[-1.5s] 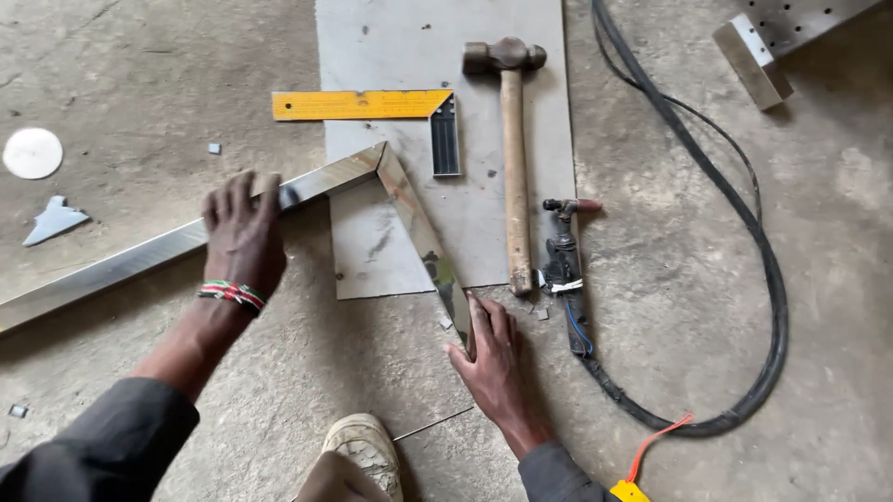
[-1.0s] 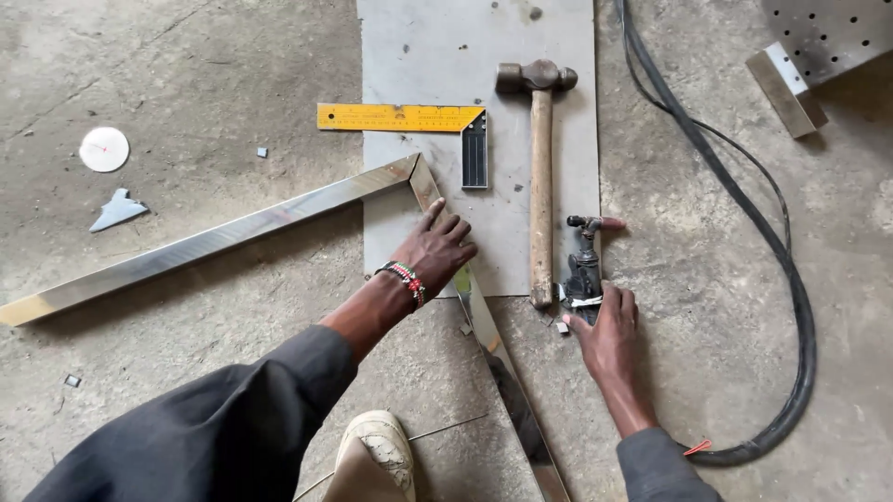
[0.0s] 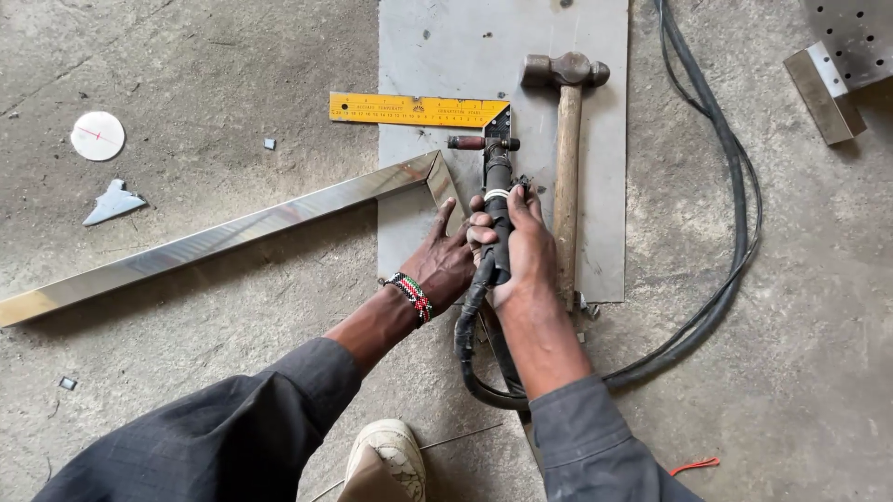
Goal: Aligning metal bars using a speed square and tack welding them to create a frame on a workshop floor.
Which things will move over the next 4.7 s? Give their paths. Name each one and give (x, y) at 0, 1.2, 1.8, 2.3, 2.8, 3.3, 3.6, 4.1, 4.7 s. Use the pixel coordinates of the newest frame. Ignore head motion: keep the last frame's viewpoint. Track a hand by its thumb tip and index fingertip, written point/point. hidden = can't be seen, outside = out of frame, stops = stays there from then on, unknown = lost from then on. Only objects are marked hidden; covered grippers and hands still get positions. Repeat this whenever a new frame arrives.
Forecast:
welding torch: (497, 199) (500, 209) (503, 211) (725, 286) outside (615, 290) (615, 286) (618, 287) (610, 292)
yellow try square: (437, 112) (437, 112) (437, 112) (437, 112) (437, 112) (437, 112) (438, 114) (383, 86) (222, 177)
mitred steel bar: (494, 329) (456, 211) (454, 191) (503, 329) (517, 365) (508, 349) (508, 349) (508, 349) (497, 346)
left hand: (477, 270)/(492, 254) (488, 270)/(506, 248) (484, 271)/(500, 255) (469, 265)/(500, 252) (519, 318)/(536, 312) (471, 218)/(486, 204) (496, 166)/(489, 145) (433, 225)/(419, 168) (328, 242)/(295, 214)
right hand: (519, 189)/(517, 187) (517, 198)/(517, 198) (523, 199)/(521, 196) (752, 278)/(715, 274) (679, 289)/(706, 244) (603, 319)/(645, 287) (606, 327)/(632, 307) (608, 326)/(634, 308) (482, 361)/(516, 314)

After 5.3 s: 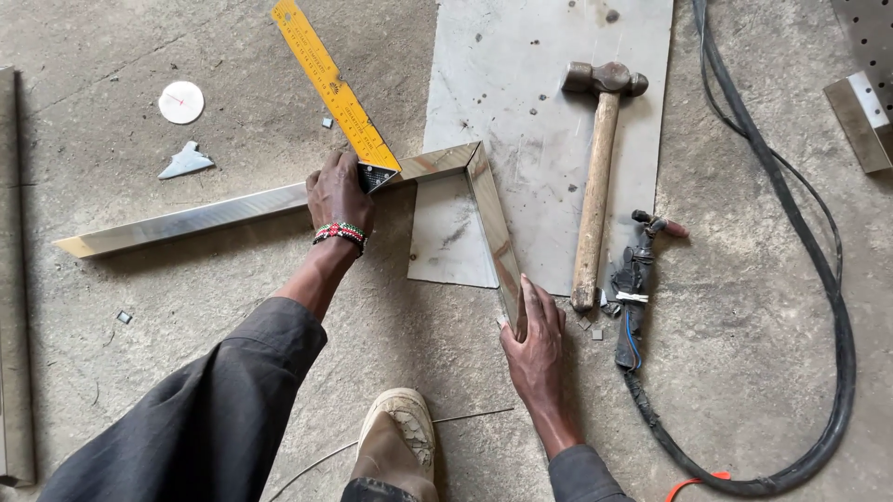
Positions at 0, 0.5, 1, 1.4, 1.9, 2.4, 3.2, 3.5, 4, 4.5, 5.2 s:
yellow try square: (349, 112) (353, 112) (351, 149) (367, 200) (388, 238) (405, 194) stops
left hand: (355, 194)/(361, 174) (361, 192)/(366, 171) (406, 210)/(366, 194) (371, 255)/(381, 250) (470, 247)/(457, 239) (477, 220)/(465, 214) (480, 221)/(455, 210) stops
right hand: (506, 328)/(522, 278) (504, 329)/(521, 277) (552, 308)/(564, 285) (594, 318)/(597, 309) (591, 319)/(595, 314) (593, 316)/(595, 312) (587, 317)/(591, 313) (581, 323)/(588, 315) (511, 349)/(531, 295) (518, 345)/(534, 295) (514, 342)/(531, 296)

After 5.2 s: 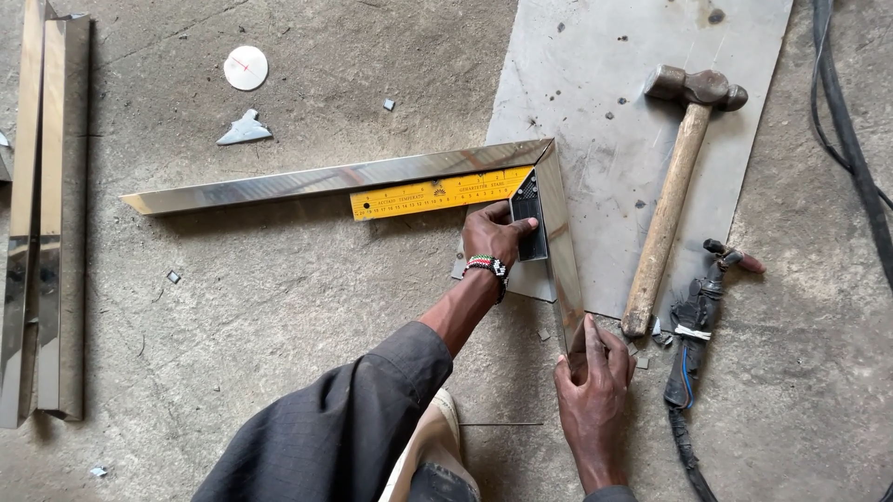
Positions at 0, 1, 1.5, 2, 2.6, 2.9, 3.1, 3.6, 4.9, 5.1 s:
yellow try square: (463, 191) (462, 190) (462, 190) (462, 188) (463, 189) (463, 189) (463, 189) (462, 189) (452, 217) (440, 254)
left hand: (538, 223)/(520, 208) (536, 223)/(519, 206) (535, 224)/(518, 205) (535, 223)/(521, 206) (536, 223)/(519, 207) (536, 223)/(519, 206) (536, 223)/(521, 206) (536, 224)/(519, 207) (526, 249)/(510, 231) (510, 285)/(498, 278)
right hand: (563, 363)/(588, 318) (555, 362)/(584, 328) (555, 362)/(584, 326) (554, 362)/(583, 326) (554, 362)/(584, 328) (555, 361)/(584, 328) (555, 361)/(583, 327) (554, 362)/(584, 328) (566, 360)/(601, 335) (632, 370)/(638, 360)

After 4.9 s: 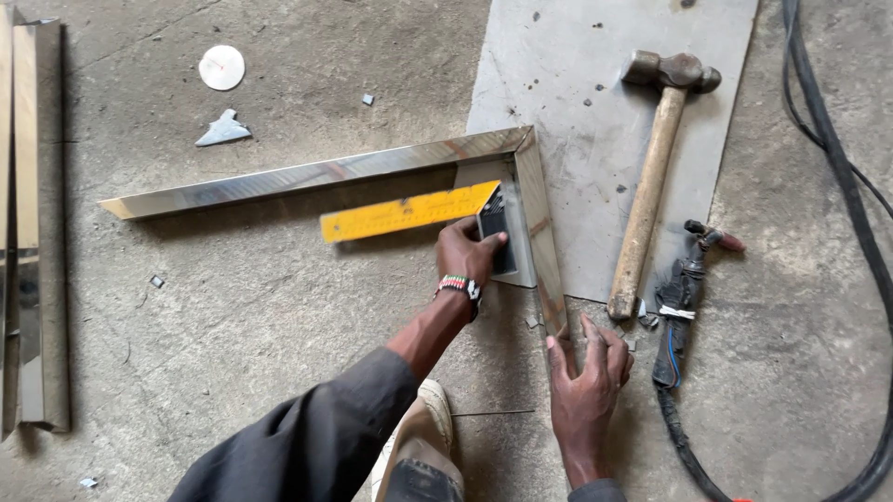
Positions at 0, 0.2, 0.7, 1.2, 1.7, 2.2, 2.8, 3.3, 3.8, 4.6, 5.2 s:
welding torch: (679, 298) (679, 298) (679, 298) (679, 298) (679, 298) (676, 289) (681, 289) (850, 247) (592, 194) (584, 192) (582, 193)
yellow try square: (433, 209) (422, 246) (421, 263) stops
thin filler rod: (462, 414) (462, 414) (462, 414) (468, 389) (321, 381) (310, 284) (330, 345) (401, 291) (404, 303) stops
left hand: (507, 237)/(491, 221) (493, 274)/(481, 268) (472, 322)/(471, 314) (449, 394)/(461, 398) (449, 373)/(488, 373) (470, 248)/(496, 257) (464, 224)/(481, 224) (479, 219)/(503, 205) (471, 216)/(498, 201) (479, 212)/(505, 199) (480, 214)/(504, 198)
right hand: (551, 346)/(584, 319) (615, 352)/(621, 341) (511, 432)/(498, 419) (497, 411)/(481, 402) (520, 394)/(502, 356) (669, 315)/(688, 293) (651, 302)/(713, 277) (824, 233)/outside (603, 170)/(630, 133) (586, 169)/(612, 133) (585, 174)/(614, 136)

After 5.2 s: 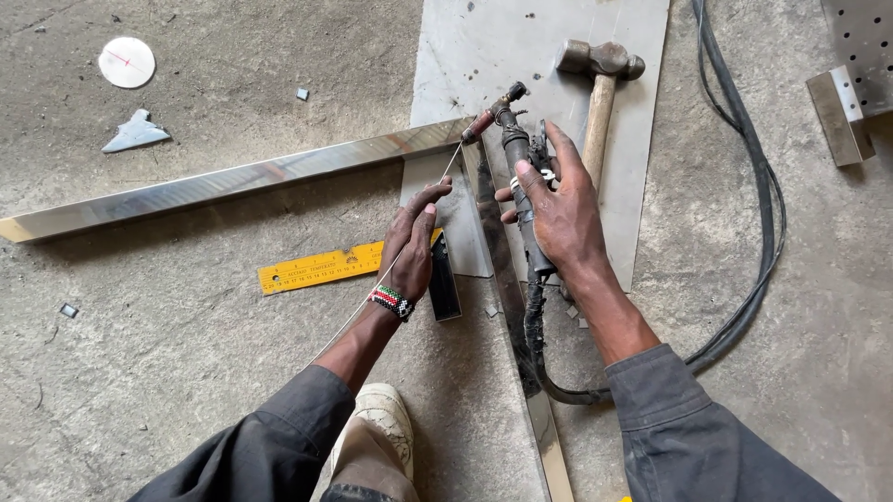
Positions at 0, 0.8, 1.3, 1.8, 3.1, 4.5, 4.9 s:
welding torch: (526, 180) (526, 181) (528, 179) (529, 179) (533, 152) (546, 151) (636, 170)
thin filler rod: (359, 310) (359, 307) (359, 307) (358, 304) (356, 279) (348, 278) (346, 285)
left hand: (428, 206)/(452, 188) (425, 203)/(447, 186) (427, 205)/(451, 190) (427, 202)/(450, 187) (443, 172)/(466, 149) (429, 171)/(450, 161) (423, 188)/(446, 179)
right hand: (528, 159)/(552, 121) (514, 161)/(533, 125) (526, 159)/(547, 124) (529, 158)/(554, 119) (537, 134)/(560, 107) (538, 144)/(577, 121) (613, 182)/(670, 133)

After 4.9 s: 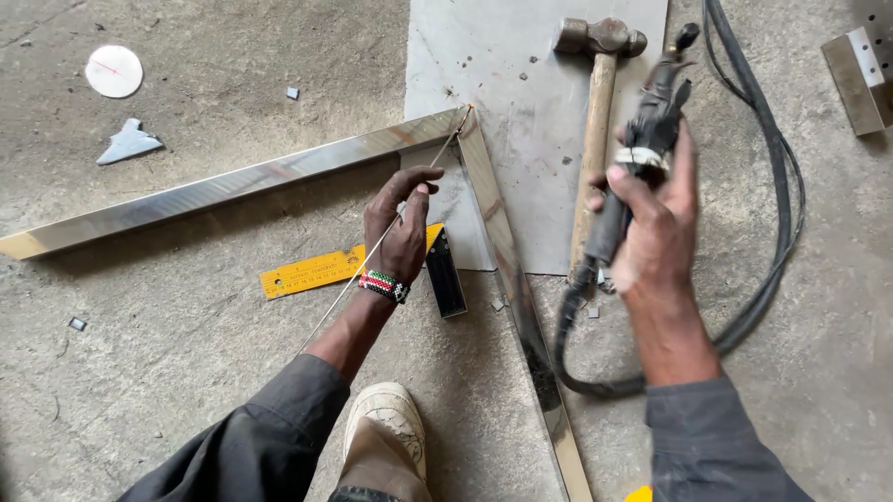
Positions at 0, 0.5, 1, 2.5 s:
welding torch: (642, 156) (679, 269) (693, 291) (693, 291)
thin filler rod: (346, 289) (342, 344) (265, 332) (65, 491)
left hand: (420, 185)/(444, 174) (432, 240)/(452, 232) (374, 250)/(396, 270) (257, 336)/(269, 344)
right hand: (618, 169)/(678, 114) (671, 285)/(694, 244) (553, 338)/(562, 323) unknown

